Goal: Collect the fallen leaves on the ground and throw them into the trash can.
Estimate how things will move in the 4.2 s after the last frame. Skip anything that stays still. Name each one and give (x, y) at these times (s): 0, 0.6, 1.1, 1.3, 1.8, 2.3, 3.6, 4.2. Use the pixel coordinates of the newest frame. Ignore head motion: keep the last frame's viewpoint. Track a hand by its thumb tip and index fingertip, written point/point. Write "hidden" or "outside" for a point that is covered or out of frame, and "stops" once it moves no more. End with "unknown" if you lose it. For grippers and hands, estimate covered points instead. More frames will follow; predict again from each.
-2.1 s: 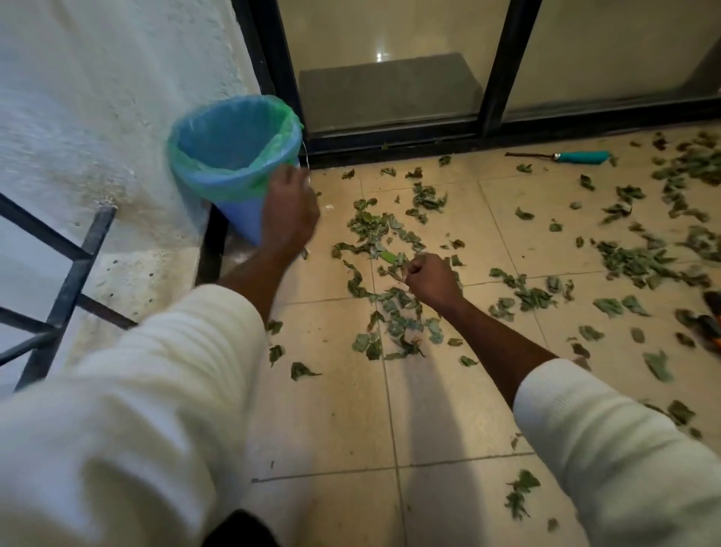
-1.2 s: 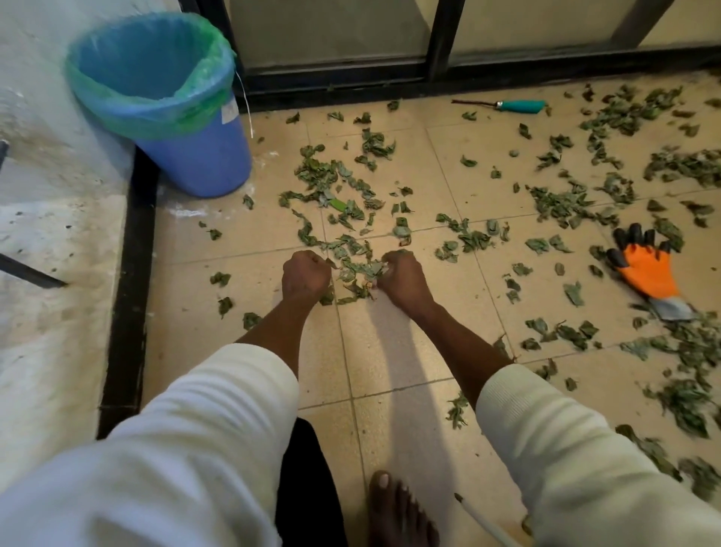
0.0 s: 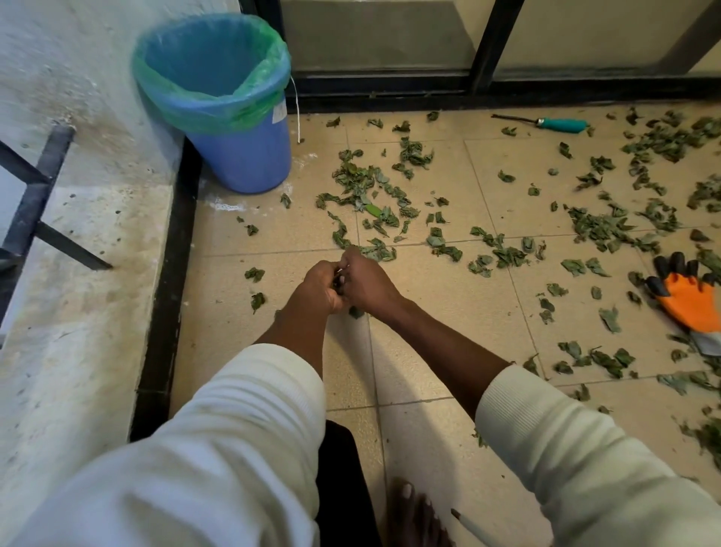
handful of dry green leaves: (339, 279) (307, 280) (310, 292) (325, 296) (336, 287) (254, 296) (291, 294) (293, 293)
left hand: (343, 273)/(351, 271) (308, 255)/(315, 268) (299, 265)/(321, 283) (322, 277)/(342, 290) (341, 263)/(355, 274) (260, 285)/(263, 282) (301, 282)/(305, 291) (312, 266)/(313, 283)
right hand: (347, 277)/(344, 272) (343, 293)/(348, 241) (362, 315)/(357, 303) (392, 298)/(384, 299) (341, 282)/(328, 279) (252, 282)/(260, 295) (371, 325)/(364, 320) (305, 285)/(301, 291)

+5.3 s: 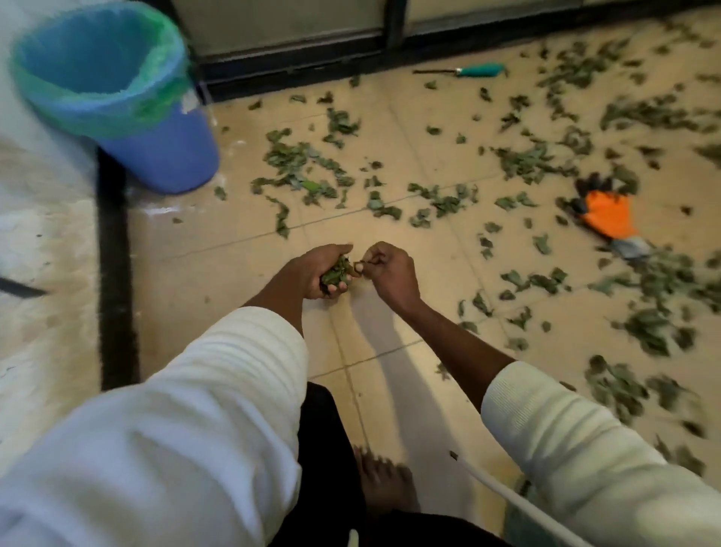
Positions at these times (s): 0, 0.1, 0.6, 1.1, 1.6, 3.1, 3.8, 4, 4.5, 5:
handful of dry green leaves: (336, 273) (376, 276) (470, 290) (466, 282) (466, 282) (440, 280) (420, 276) (424, 279) (440, 290) (447, 285)
left hand: (353, 249)/(354, 275) (400, 250)/(395, 271) (489, 279)/(483, 286) (485, 266)/(480, 277) (483, 265)/(479, 277) (455, 263)/(452, 275) (433, 258)/(431, 271) (440, 262)/(436, 274) (453, 279)/(454, 293) (447, 273)/(463, 281)
right hand: (362, 272)/(367, 268) (393, 274)/(395, 274) (548, 295)/(558, 294) (505, 288)/(524, 279) (533, 311)/(565, 316) (464, 359)/(490, 311) (443, 356)/(429, 316) (456, 339)/(443, 333) (487, 311)/(483, 309) (456, 281)/(450, 285)

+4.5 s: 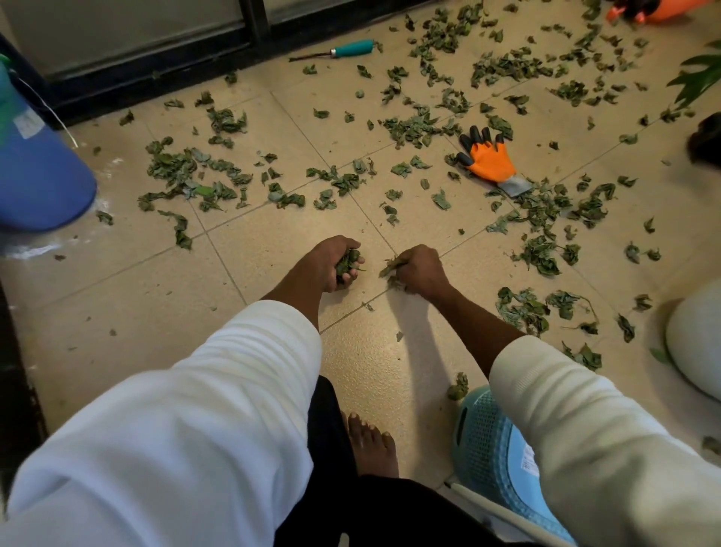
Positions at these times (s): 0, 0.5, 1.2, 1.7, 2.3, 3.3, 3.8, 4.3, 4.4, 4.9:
handful of dry green leaves: (348, 263) (353, 256) (350, 261) (349, 264) (352, 264) (353, 264) (352, 263) (264, 211) (229, 203) outside
left hand: (359, 249)/(361, 261) (352, 245)/(367, 249) (360, 249)/(365, 253) (359, 258)/(358, 255) (362, 259)/(358, 257) (364, 260)/(357, 257) (363, 257)/(358, 257) (267, 197)/(266, 199) (227, 189)/(227, 191) outside
right hand: (399, 272)/(397, 271) (360, 250)/(356, 255) (362, 256)/(360, 256) (386, 281)/(390, 288) (373, 315)/(408, 298) (415, 336)/(389, 319) (423, 293)/(416, 289) (286, 213)/(288, 205) (246, 202)/(245, 195) outside

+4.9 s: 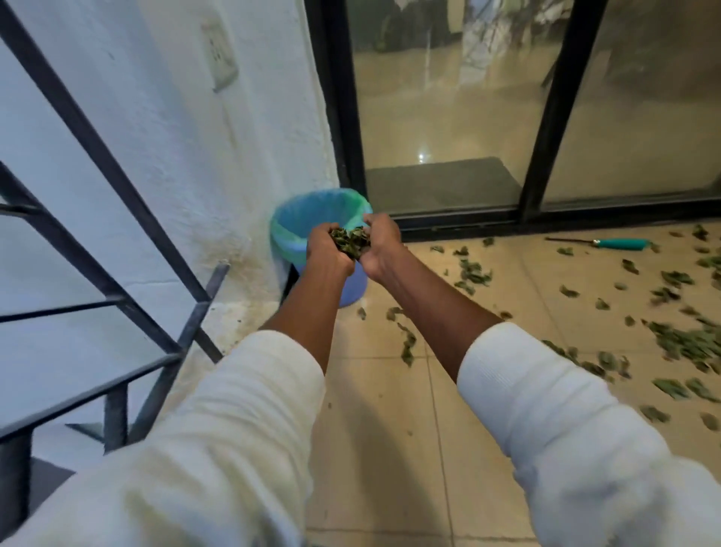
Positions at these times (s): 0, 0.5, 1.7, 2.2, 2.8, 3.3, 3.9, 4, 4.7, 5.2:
left hand: (343, 229)/(347, 228) (282, 173)/(306, 201) outside outside outside outside outside outside outside outside
right hand: (358, 220)/(347, 221) (373, 165)/(353, 196) outside outside unknown

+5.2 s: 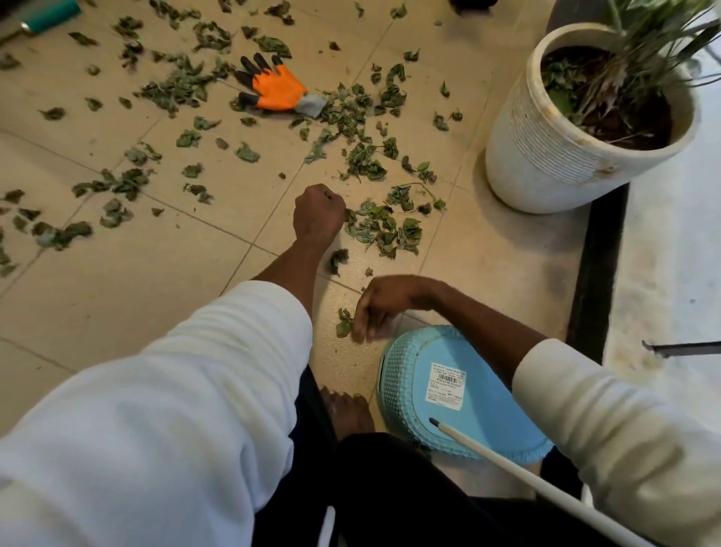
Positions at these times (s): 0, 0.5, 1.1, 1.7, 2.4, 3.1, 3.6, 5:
handful of dry green leaves: (382, 229) (372, 225) (364, 220) (374, 229) (336, 214) (339, 229) (332, 235) (349, 236)
left hand: (332, 198)/(334, 210) (314, 208)/(317, 213) (327, 191)/(340, 219) (316, 208)/(318, 222) (342, 198)/(354, 199) (346, 220)/(342, 221) (340, 228)/(342, 230) (365, 223)/(359, 227)
right hand: (376, 322)/(360, 332) (413, 230)/(406, 220) (355, 243)/(359, 188) (377, 235)/(371, 231) (346, 209)/(344, 203) (377, 274)/(402, 228) (363, 269)/(359, 268) (390, 261)/(406, 251)

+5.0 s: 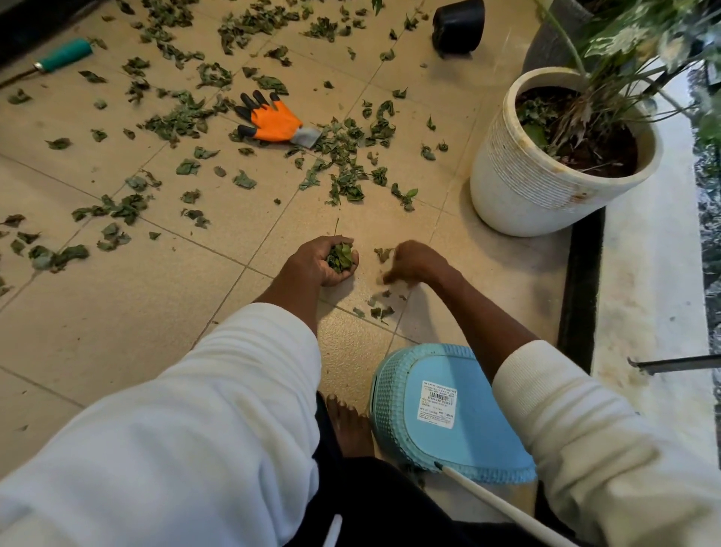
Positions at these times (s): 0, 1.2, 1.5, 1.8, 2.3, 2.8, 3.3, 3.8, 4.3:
handful of dry green leaves: (340, 257) (334, 269) (337, 266) (335, 267) (327, 263) (336, 267) (340, 263) (344, 252) (339, 232)
left hand: (357, 245)/(351, 249) (352, 253)/(350, 262) (350, 237)/(356, 253) (354, 245)/(354, 255) (345, 252)/(339, 254) (355, 254)/(348, 258) (359, 245)/(362, 254) (360, 235)/(365, 239) (352, 214)/(350, 217)
right hand: (380, 282)/(396, 273) (370, 256)/(370, 251) (349, 255)/(341, 253) (352, 262)/(344, 259) (380, 262)/(385, 237) (387, 279)/(384, 281) (375, 253)/(373, 245) (367, 242)/(361, 240) (407, 210)/(394, 185)

